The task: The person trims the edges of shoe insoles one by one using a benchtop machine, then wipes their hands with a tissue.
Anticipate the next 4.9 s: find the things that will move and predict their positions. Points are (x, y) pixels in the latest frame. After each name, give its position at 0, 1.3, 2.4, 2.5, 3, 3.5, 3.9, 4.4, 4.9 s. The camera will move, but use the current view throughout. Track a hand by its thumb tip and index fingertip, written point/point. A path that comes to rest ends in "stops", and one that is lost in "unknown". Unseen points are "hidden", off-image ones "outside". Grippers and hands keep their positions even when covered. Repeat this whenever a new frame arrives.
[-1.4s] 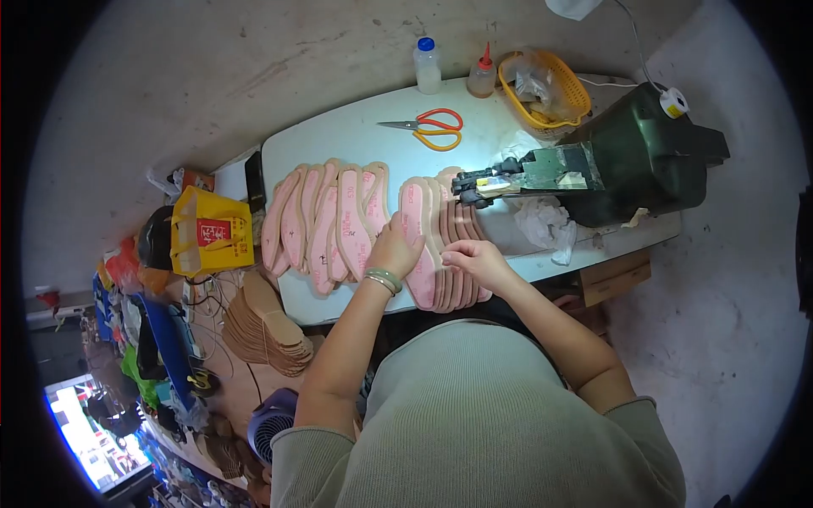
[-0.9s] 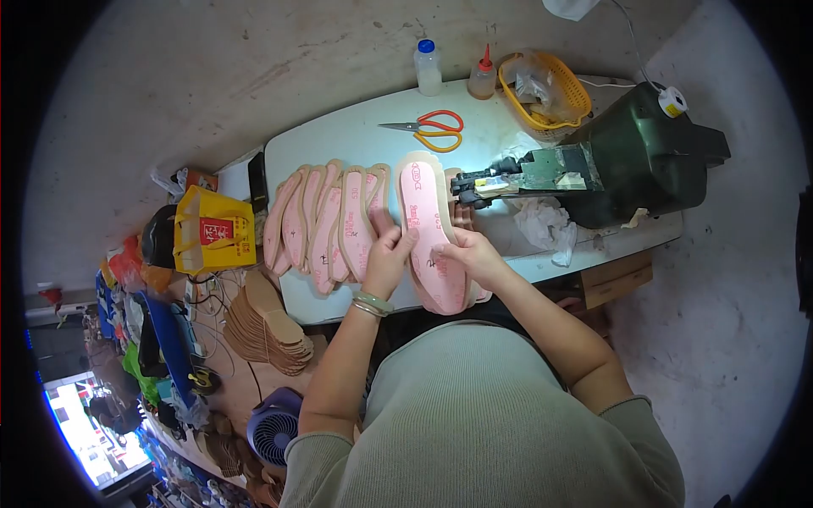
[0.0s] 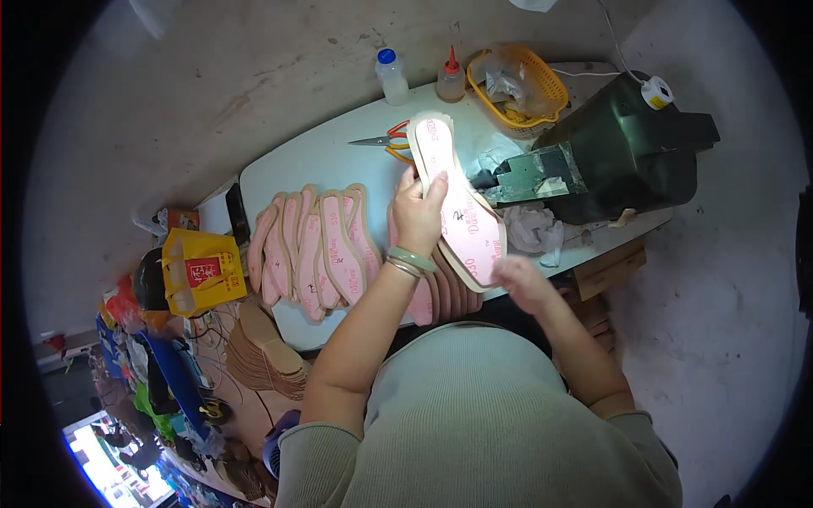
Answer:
pink insole with tan edge: (455, 203) (412, 226) (477, 264) (477, 254) (460, 210) (441, 187) (406, 202) (434, 280) (475, 263)
left hand: (444, 179)/(445, 178) (442, 190)/(434, 181) (457, 186)/(436, 178) (451, 179)/(431, 177) (416, 143)/(405, 148) (457, 184)/(458, 159) (452, 185)/(450, 177) (450, 193)/(442, 179) (453, 172)/(440, 163)
right hand: (494, 263)/(480, 264) (470, 205)/(464, 220) (476, 255)/(461, 266) (476, 246)/(463, 258) (495, 253)/(477, 264) (462, 211)/(449, 227) (469, 199)/(458, 219) (476, 242)/(461, 254) (478, 256)/(464, 258)

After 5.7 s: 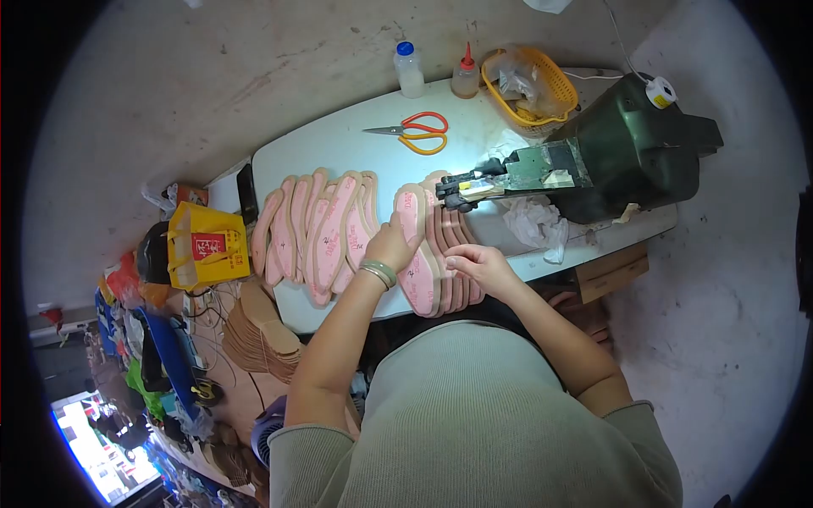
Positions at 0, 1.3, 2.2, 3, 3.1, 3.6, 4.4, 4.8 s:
pink insole with tan edge: (415, 249) (474, 197) (440, 157) (414, 190) (420, 202) (467, 241) (469, 191) (460, 172)
left hand: (421, 236)/(396, 214) (463, 176)/(458, 171) (460, 170)/(462, 151) (449, 171)/(444, 161) (449, 174)/(443, 165) (468, 194)/(450, 176) (436, 142)/(418, 142) (454, 130)/(429, 105)
right hand: (448, 259)/(444, 255) (505, 208)/(507, 191) (478, 200)/(469, 209) (484, 191)/(473, 203) (487, 196)/(476, 207) (488, 235)/(471, 249) (502, 239)/(487, 246) (484, 212)/(473, 217)

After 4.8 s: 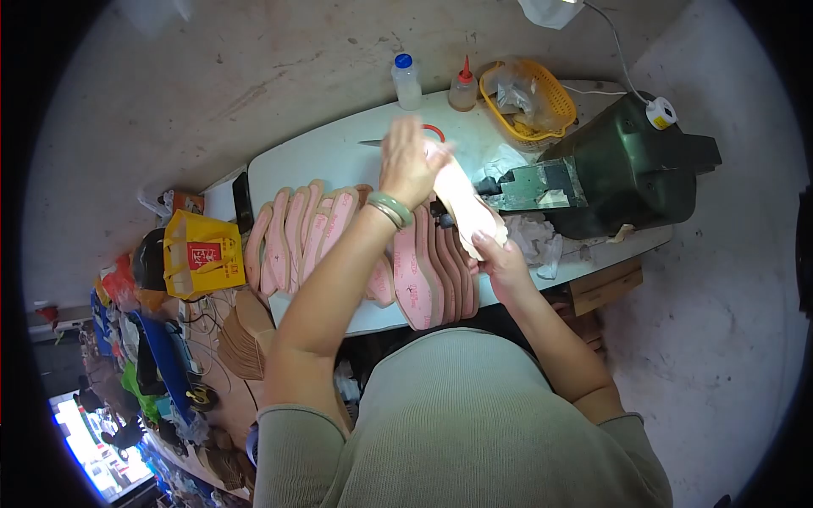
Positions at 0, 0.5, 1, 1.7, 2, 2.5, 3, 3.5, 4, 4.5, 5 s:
pink insole with tan edge: (455, 194) (408, 183) (421, 251) (468, 229) (345, 228) (335, 228) stops
pink insole with tan edge: (412, 269) (412, 269) (412, 269) (412, 269) (412, 269) (405, 270) (409, 262) (453, 222) (438, 241) (464, 218) (443, 198)
left hand: (449, 148)/(425, 122) (455, 190)/(455, 183) (455, 196)/(450, 181) (458, 161)/(447, 154) (377, 178)/(355, 156) (410, 260)/(382, 236) (411, 255)/(412, 246) (446, 213)/(445, 203) (439, 229)/(442, 223) (455, 193)/(450, 183) (445, 157)/(416, 129)
right hand: (478, 233)/(467, 237) (470, 206)/(459, 222) (467, 246)/(454, 259) (484, 243)/(474, 242) (469, 260)/(460, 261) (419, 284)/(425, 262) (433, 264)/(428, 240) (478, 231)/(481, 201) (448, 253)/(458, 214) (499, 233)/(496, 223) (469, 242)/(459, 244)

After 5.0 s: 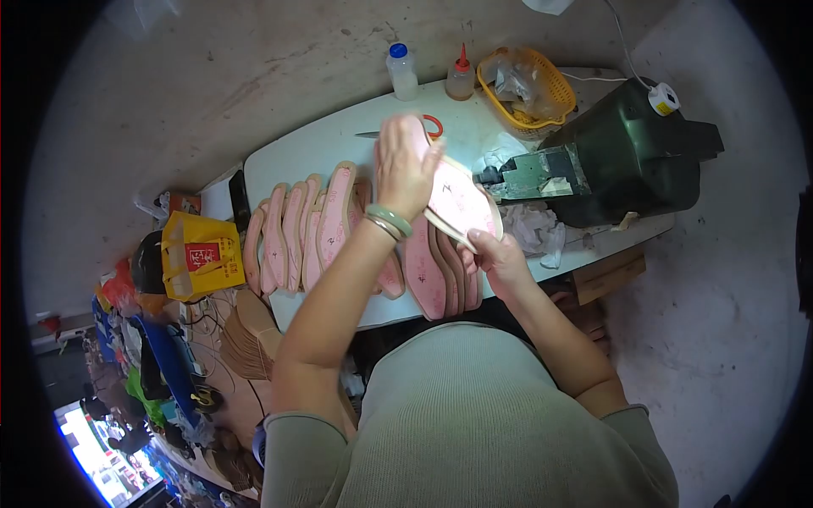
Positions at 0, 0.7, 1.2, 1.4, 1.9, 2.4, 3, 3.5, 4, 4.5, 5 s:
pink insole with tan edge: (445, 188) (403, 187) (411, 236) (437, 264) (470, 250) (464, 208) (441, 180) (408, 208) (465, 270) (477, 222) (355, 259)
left hand: (445, 146)/(414, 119) (451, 179)/(447, 164) (448, 190)/(440, 181) (456, 202)/(445, 191) (461, 182)/(439, 177) (430, 146)/(417, 150) (465, 183)/(463, 168) (453, 180)/(453, 171) (463, 187)/(447, 170) (452, 142)/(440, 135) (420, 237)/(394, 212)
right hand: (472, 233)/(461, 235) (472, 202)/(461, 212) (483, 211)/(472, 223) (483, 233)/(469, 248) (482, 233)/(471, 246) (503, 246)/(485, 261) (465, 205)/(452, 216) (476, 199)/(463, 215) (467, 278)/(456, 280) (497, 233)/(488, 241) (467, 256)/(462, 260)

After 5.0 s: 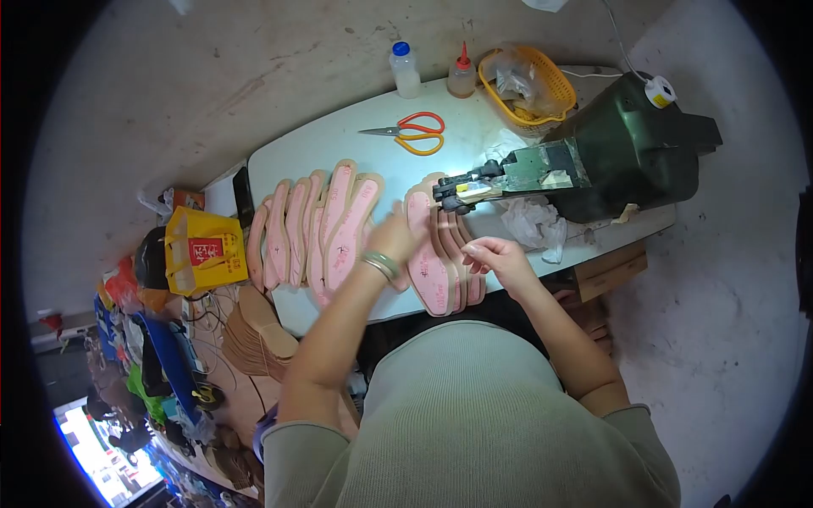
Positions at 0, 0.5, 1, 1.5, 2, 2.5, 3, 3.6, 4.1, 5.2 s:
pink insole with tan edge: (426, 251) (401, 260) (429, 247) (464, 185) (443, 157) (422, 156) (416, 197) (467, 251) (483, 212) (431, 158)
left hand: (422, 230)/(397, 206) (407, 236)/(382, 219) (425, 210)/(432, 215) (450, 168)/(448, 166) (466, 168)/(450, 119) (449, 168)/(449, 152) (447, 175)/(441, 164) (462, 193)/(446, 179) (449, 161)/(431, 162) (457, 172)/(456, 162)
right hand: (469, 247)/(464, 253) (418, 263)/(411, 253) (447, 239)/(449, 204) (509, 233)/(496, 233) (480, 213)/(473, 225) (475, 196)/(468, 209) (480, 188)/(471, 202) (489, 222)/(477, 239) (486, 222)/(483, 232) (472, 190)/(460, 204)

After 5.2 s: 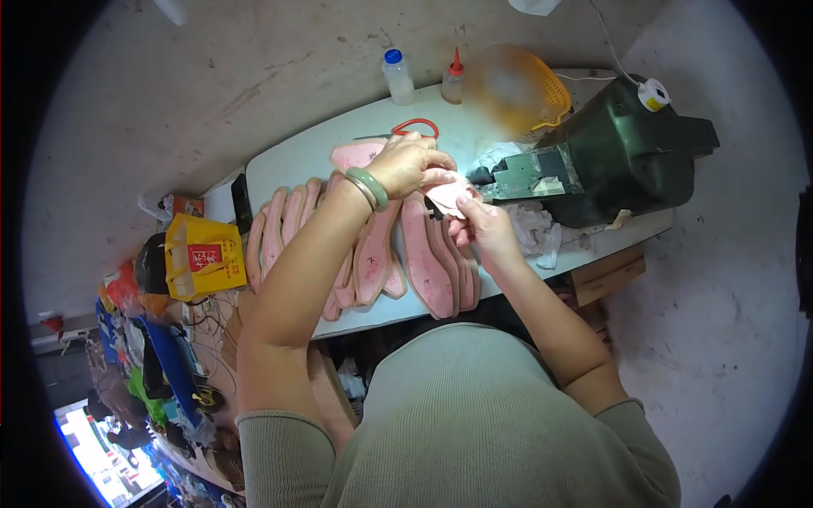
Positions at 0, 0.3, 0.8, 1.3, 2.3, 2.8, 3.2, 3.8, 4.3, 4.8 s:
pink insole with tan edge: (409, 174) (401, 210) (466, 246) (387, 228) (356, 238) stops
pink insole with tan edge: (426, 258) (426, 258) (426, 258) (426, 258) (392, 276) (452, 219) (437, 186) (400, 170) (389, 212) (424, 266)
left hand: (447, 180)/(446, 171) (447, 183)/(444, 177) (456, 178)/(441, 167) (385, 158)/(376, 145) (402, 252)/(409, 257) (453, 194)/(449, 186) (431, 161)/(425, 160) (444, 180)/(443, 165) (438, 187)/(432, 178) (450, 199)/(438, 188)
right hand: (462, 199)/(450, 212) (474, 207)/(460, 221) (473, 273)/(462, 269) (457, 254)/(445, 257) (419, 267)/(414, 250) (477, 216)/(478, 199) (465, 251)/(452, 260) (464, 204)/(459, 218) (470, 197)/(461, 211) (463, 221)/(454, 239)

